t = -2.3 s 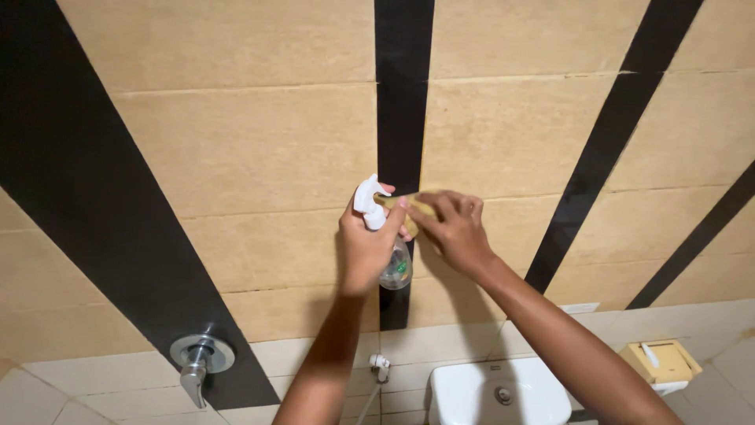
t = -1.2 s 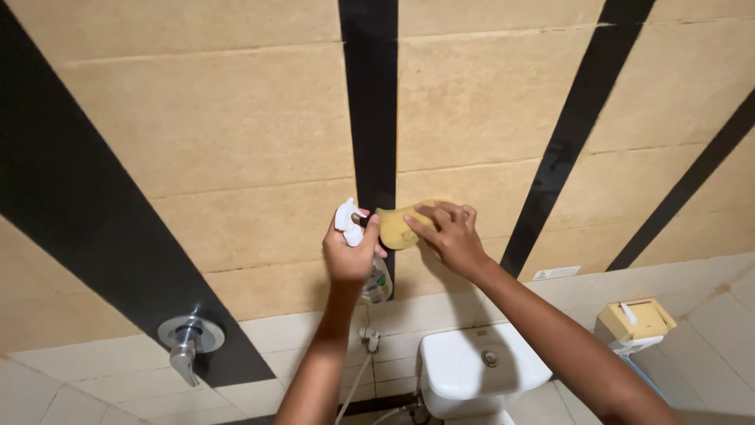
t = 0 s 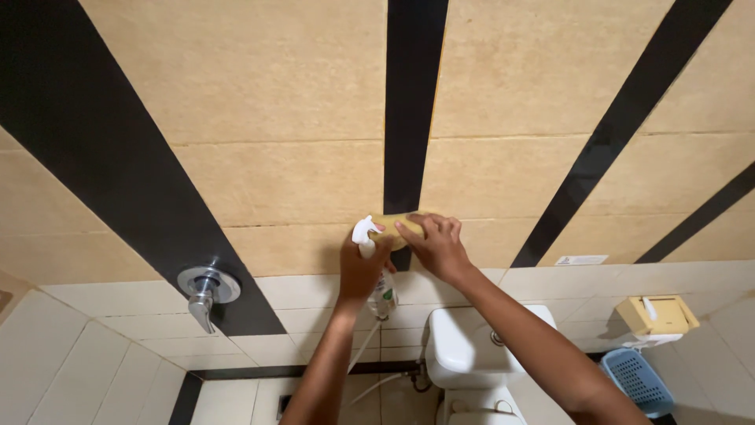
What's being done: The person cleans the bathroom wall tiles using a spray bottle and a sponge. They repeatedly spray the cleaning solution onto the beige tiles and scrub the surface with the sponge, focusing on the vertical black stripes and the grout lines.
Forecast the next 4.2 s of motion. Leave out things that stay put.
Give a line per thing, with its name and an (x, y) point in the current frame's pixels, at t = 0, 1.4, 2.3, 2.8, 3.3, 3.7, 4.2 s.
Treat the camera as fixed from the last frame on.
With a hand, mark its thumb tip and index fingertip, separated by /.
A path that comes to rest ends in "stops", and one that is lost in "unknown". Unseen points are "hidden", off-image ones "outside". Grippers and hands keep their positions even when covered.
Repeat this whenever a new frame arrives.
clear spray bottle with white trigger: (376, 272) (364, 291) (345, 291) (354, 290) (360, 296) (364, 300) (412, 305)
yellow sponge: (399, 229) (397, 226) (386, 233) (396, 199) (396, 252) (400, 260) (497, 198)
left hand: (391, 238)/(384, 231) (381, 266)/(376, 256) (366, 270)/(366, 261) (376, 269)/(374, 260) (380, 274)/(380, 266) (384, 279)/(381, 269) (434, 278)/(430, 276)
right hand: (411, 246)/(396, 226) (415, 238)/(404, 221) (403, 251)/(390, 228) (413, 211)/(403, 188) (410, 269)/(397, 247) (413, 276)/(407, 254) (496, 226)/(512, 198)

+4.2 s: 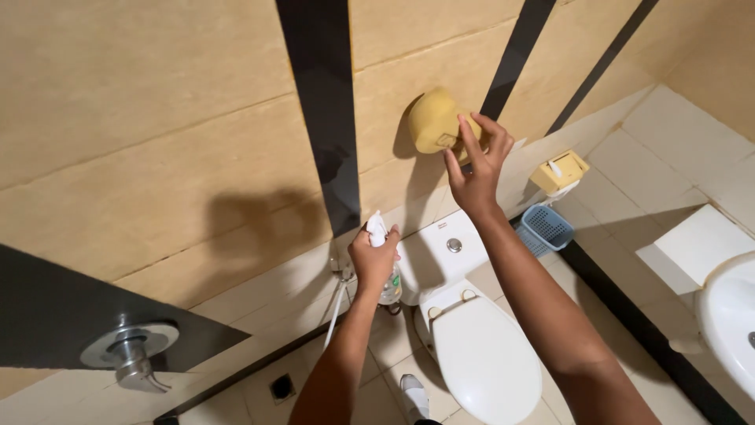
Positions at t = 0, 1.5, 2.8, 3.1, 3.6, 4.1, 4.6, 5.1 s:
clear spray bottle with white trigger: (385, 262) (397, 255) (439, 229) (440, 235) (393, 257) (326, 300) (280, 310) (228, 235)
yellow sponge: (440, 122) (435, 106) (445, 117) (429, 172) (417, 89) (318, 198) (273, 123) outside
left hand: (396, 227)/(390, 225) (409, 226)/(399, 219) (451, 200)/(441, 190) (451, 205)/(440, 195) (403, 227)/(393, 216) (333, 269)/(321, 259) (290, 277)/(279, 265) (236, 188)/(217, 160)
right hand: (446, 151)/(459, 117) (457, 124)/(451, 93) (467, 134)/(458, 105) (446, 181)/(434, 163) (444, 108)/(435, 71) (344, 209)/(321, 189) (316, 132)/(274, 100) outside

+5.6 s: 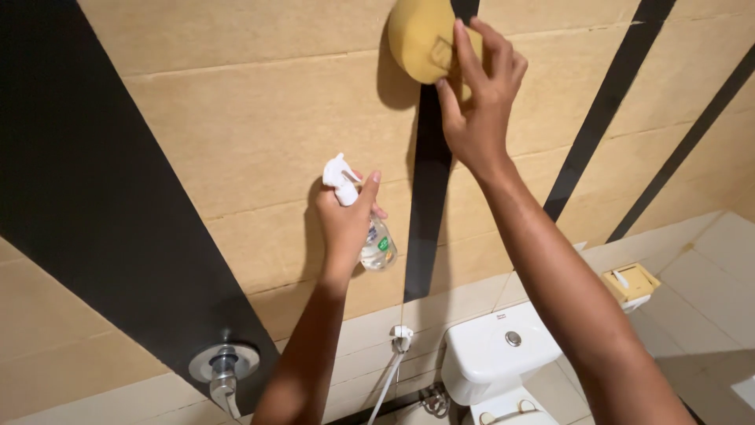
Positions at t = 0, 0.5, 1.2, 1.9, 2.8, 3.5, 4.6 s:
clear spray bottle with white trigger: (365, 218) (365, 228) (359, 290) (343, 304) (330, 302) (327, 316) (310, 345)
yellow sponge: (431, 40) (374, 164) (421, 205) (356, 222) (383, 147) (362, 284) (342, 295)
left hand: (376, 175)/(362, 179) (381, 192)/(368, 177) (371, 252)/(367, 265) (353, 269)/(346, 259) (338, 265)/(326, 256) (338, 283)/(330, 275) (319, 313)/(312, 304)
right hand: (446, 84)/(453, 26) (401, 193)/(384, 161) (430, 235)/(434, 207) (380, 241)/(365, 222) (403, 183)/(403, 145) (379, 294)/(358, 281) (368, 305)/(346, 294)

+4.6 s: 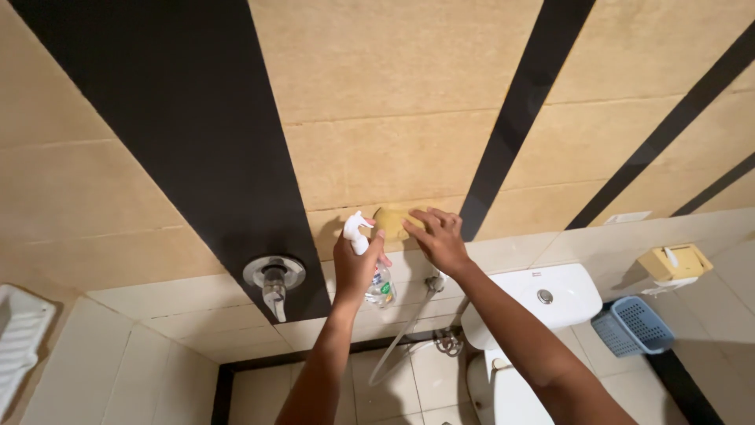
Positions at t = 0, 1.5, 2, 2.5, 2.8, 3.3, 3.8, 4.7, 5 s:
clear spray bottle with white trigger: (370, 262) (404, 275) (387, 288) (368, 292) (360, 283) (348, 288) (333, 296) (360, 340) (382, 367)
yellow sponge: (396, 223) (477, 189) (412, 228) (403, 217) (394, 138) (372, 165) (353, 246) (390, 293) (417, 318)
left hand: (382, 234)/(375, 224) (416, 241)/(410, 246) (397, 257)/(389, 254) (377, 261)/(371, 255) (371, 252)/(363, 243) (359, 255)/(352, 255) (341, 264)/(335, 256) (371, 310)/(358, 295) (395, 335)/(380, 321)
right hand: (420, 237)/(402, 222) (487, 214)/(497, 193) (430, 241)/(419, 227) (424, 222)/(411, 209) (426, 152)/(412, 127) (396, 190)/(387, 162) (379, 255)/(359, 243) (408, 311)/(403, 283) (428, 340)/(428, 308)

